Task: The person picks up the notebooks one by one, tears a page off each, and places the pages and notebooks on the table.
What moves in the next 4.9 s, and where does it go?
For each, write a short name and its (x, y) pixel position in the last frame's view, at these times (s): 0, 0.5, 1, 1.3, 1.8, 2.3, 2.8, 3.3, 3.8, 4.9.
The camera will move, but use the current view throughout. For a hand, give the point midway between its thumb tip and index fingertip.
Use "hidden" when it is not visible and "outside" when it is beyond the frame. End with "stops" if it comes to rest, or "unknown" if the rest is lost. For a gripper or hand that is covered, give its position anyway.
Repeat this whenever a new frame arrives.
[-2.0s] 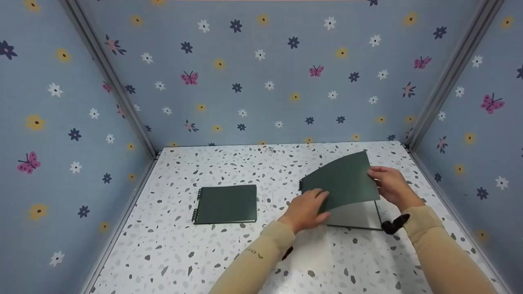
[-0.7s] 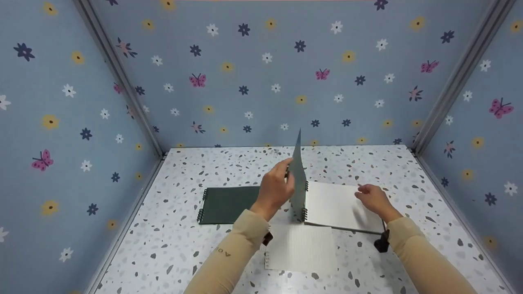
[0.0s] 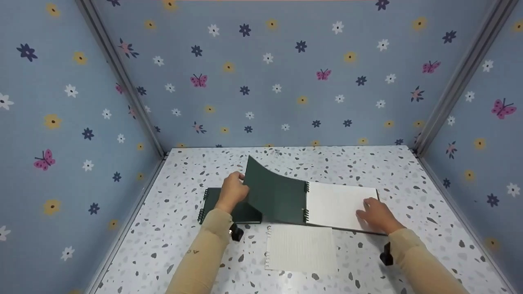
left hand: (239, 179) (230, 201) (250, 192) (279, 196) (288, 199) unknown
right hand: (355, 202) (357, 205) (353, 195) (349, 191) (352, 193) (352, 194) (351, 196) (347, 197) (342, 190) (370, 195)

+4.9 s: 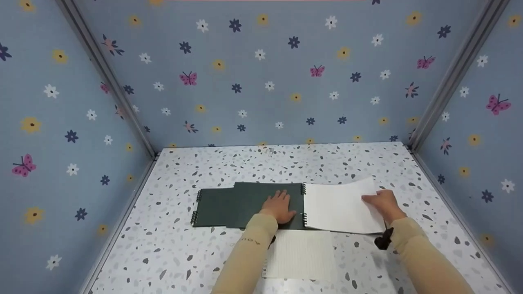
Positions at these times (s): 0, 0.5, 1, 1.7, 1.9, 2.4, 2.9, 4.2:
white notebook page: (342, 207) (343, 209) (342, 211) (345, 211) (345, 212) (346, 211) (347, 214) (361, 218)
right hand: (365, 194) (366, 201) (363, 206) (366, 208) (366, 207) (367, 213) (369, 217) (382, 218)

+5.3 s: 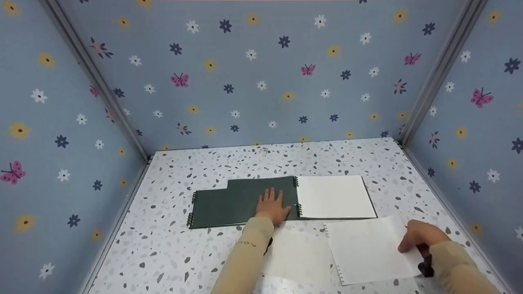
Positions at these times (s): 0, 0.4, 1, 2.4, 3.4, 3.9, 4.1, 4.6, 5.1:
dark green spiral notebook: (300, 198) (300, 199) (299, 199) (299, 198) (302, 196) (319, 193) (327, 194) (335, 186) (335, 188)
left hand: (280, 195) (268, 196) (237, 200) (232, 199) (232, 177) (270, 168) (286, 176) (308, 192) (301, 209)
right hand: (400, 239) (399, 238) (363, 199) (333, 199) (333, 200) (339, 185) (340, 175) (345, 156) (359, 178)

